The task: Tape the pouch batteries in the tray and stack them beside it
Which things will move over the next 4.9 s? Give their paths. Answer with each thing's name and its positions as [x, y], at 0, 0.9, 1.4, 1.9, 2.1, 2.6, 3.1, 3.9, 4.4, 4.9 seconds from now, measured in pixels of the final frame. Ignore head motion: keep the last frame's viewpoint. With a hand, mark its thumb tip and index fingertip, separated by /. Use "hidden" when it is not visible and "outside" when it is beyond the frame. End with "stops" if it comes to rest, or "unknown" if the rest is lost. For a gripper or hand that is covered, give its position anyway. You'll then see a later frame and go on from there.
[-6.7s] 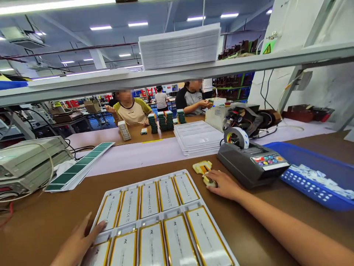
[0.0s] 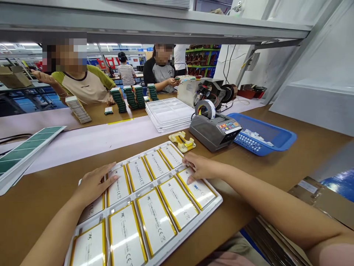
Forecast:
white and blue 3M tape strip: hidden [232, 137] [227, 142] [182, 201] [174, 205] [172, 213] stops
white and blue 3M tape strip: hidden hidden hidden hidden hidden hidden hidden [231, 137] [148, 222] [146, 236]
right hand: [189, 184]/[185, 167] [243, 139]/[236, 125] [230, 140]/[231, 148] [186, 196]/[187, 191] [179, 217]/[176, 199] [195, 151]/[188, 148] [242, 134]/[232, 122] [230, 138]/[233, 142] [154, 239]/[154, 211] [166, 171]/[159, 168]

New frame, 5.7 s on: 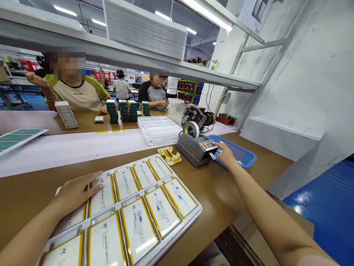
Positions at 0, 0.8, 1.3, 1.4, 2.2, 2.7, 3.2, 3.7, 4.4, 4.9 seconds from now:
white and blue 3M tape strip: [212, 155] [147, 201] [101, 265] [102, 264] [102, 249] stops
white and blue 3M tape strip: hidden hidden hidden hidden hidden [209, 157] [210, 158] [131, 223] outside hidden
left hand: [101, 184]/[102, 172] [103, 191]/[103, 177] [104, 193]/[105, 179] [104, 192]/[105, 179] [100, 186]/[100, 174] [98, 184]/[99, 173] [97, 185]/[100, 174] [101, 192]/[102, 178] [104, 195]/[104, 181] [98, 186]/[99, 175]
right hand: [220, 154]/[216, 145] [148, 197]/[153, 196] outside/[107, 236] [102, 250]/[106, 230] [219, 153]/[213, 145] [218, 161]/[216, 159] [212, 157]/[214, 162] [130, 224]/[134, 219] outside [114, 199]/[113, 196]

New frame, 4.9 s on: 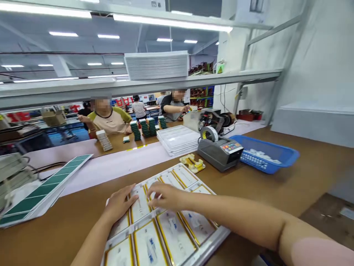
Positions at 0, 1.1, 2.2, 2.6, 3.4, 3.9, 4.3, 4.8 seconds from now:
right hand: [151, 204]/[150, 201] [185, 200]/[174, 183] [181, 226]/[162, 205] [174, 232]/[158, 227] [174, 235]/[156, 225] [176, 240]/[156, 224] stops

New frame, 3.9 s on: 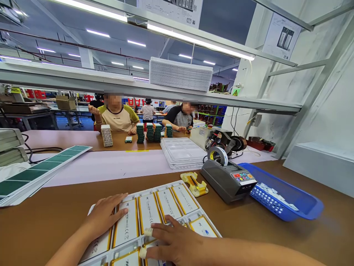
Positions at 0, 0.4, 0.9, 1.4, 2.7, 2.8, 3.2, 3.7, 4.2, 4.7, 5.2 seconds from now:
yellow plastic jig: [194, 184] [194, 184] [194, 184] [194, 184] [194, 184] [194, 184] [194, 184] [183, 177] [172, 171] [106, 201] [111, 205]
left hand: [126, 208]/[128, 194] [126, 208]/[128, 194] [126, 207]/[128, 194] [126, 206]/[128, 193] [131, 204]/[131, 192] [132, 205]/[131, 192] [131, 206]/[131, 192] [125, 207]/[127, 194] [120, 205]/[122, 191] [97, 189]/[106, 185] [111, 195]/[117, 191]
right hand: outside/[145, 255] outside/[145, 254] outside/[146, 254] outside/[148, 250] [261, 189]/[260, 184] [248, 193]/[245, 187] [219, 198]/[214, 193] unknown

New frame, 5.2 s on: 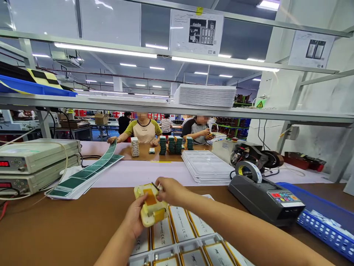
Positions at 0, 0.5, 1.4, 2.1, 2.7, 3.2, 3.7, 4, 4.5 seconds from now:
yellow plastic jig: [151, 204] [155, 205] [160, 202] [160, 203] [161, 204] [162, 205] [162, 208] stops
small dark blade tool: [155, 186] [220, 207] [250, 227] [254, 236] [236, 238] [235, 248] [237, 251] [207, 240] [211, 256]
left hand: [151, 195]/[154, 192] [154, 195]/[160, 195] [160, 195]/[164, 195] [161, 195]/[165, 195] [162, 197]/[164, 196] [161, 197]/[166, 199] [161, 198]/[165, 199] [161, 198]/[165, 200] [161, 199]/[166, 203]
right hand: [161, 195]/[158, 189] [223, 206]/[222, 210] [252, 243]/[251, 242] [258, 255]/[250, 245] [232, 251]/[234, 250] outside/[237, 265] outside [205, 260]/[208, 253] outside

